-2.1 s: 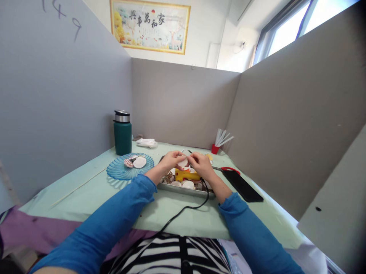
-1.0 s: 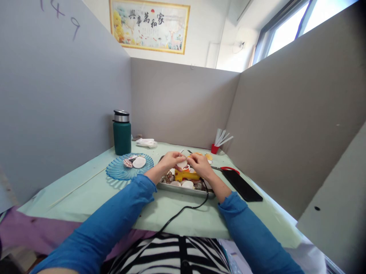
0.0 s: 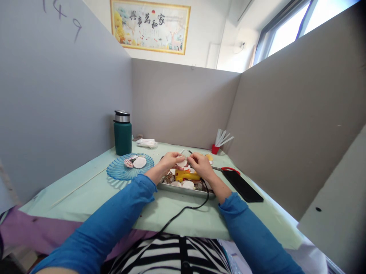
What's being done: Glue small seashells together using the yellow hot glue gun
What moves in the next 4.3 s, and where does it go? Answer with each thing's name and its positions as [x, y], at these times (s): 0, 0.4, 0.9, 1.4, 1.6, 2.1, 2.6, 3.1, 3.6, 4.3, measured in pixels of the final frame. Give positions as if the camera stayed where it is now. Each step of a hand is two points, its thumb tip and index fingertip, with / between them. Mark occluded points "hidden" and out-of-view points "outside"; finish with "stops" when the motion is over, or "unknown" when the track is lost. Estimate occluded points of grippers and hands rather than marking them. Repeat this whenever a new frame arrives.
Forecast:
yellow hot glue gun: [186, 175] [186, 175] [186, 175] [186, 175] [186, 175] [186, 175] [185, 174] [189, 157] [197, 145] [191, 151]
white glued seashell piece: [182, 161] [182, 162] [183, 162] [183, 161] [182, 161] [182, 161] [178, 156] [174, 152] stops
left hand: [189, 158]/[186, 160] [189, 158]/[186, 159] [188, 159]/[186, 160] [189, 158]/[186, 158] [188, 158]/[185, 158] [188, 157]/[185, 157] [182, 151]/[179, 151] [175, 147]/[173, 147] stops
right hand: [188, 158]/[189, 164] [188, 158]/[189, 165] [188, 158]/[190, 164] [188, 158]/[189, 163] [188, 158]/[189, 163] [187, 158]/[188, 163] [186, 173]/[189, 171] [192, 158]/[190, 159] [194, 154]/[191, 154] [187, 161]/[185, 159]

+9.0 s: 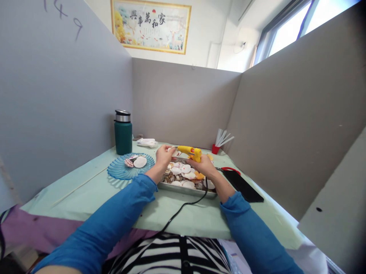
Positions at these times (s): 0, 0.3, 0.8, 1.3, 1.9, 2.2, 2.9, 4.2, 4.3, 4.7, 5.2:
yellow hot glue gun: [190, 151] [192, 151] [184, 170] [185, 175] stops
white glued seashell piece: [176, 152] [175, 151] [179, 155] [182, 158] stops
left hand: [175, 148]/[173, 148] [174, 147]/[171, 147] [182, 149]/[178, 149] [188, 154]/[182, 153] [188, 153]/[185, 156] [187, 152]/[184, 156] [187, 152]/[184, 157] [186, 152]/[183, 156] [186, 152]/[183, 156] [187, 153]/[184, 155] [188, 155]/[184, 154]
right hand: [188, 160]/[191, 164] [188, 159]/[191, 163] [184, 175]/[184, 169] [187, 158]/[188, 162] stops

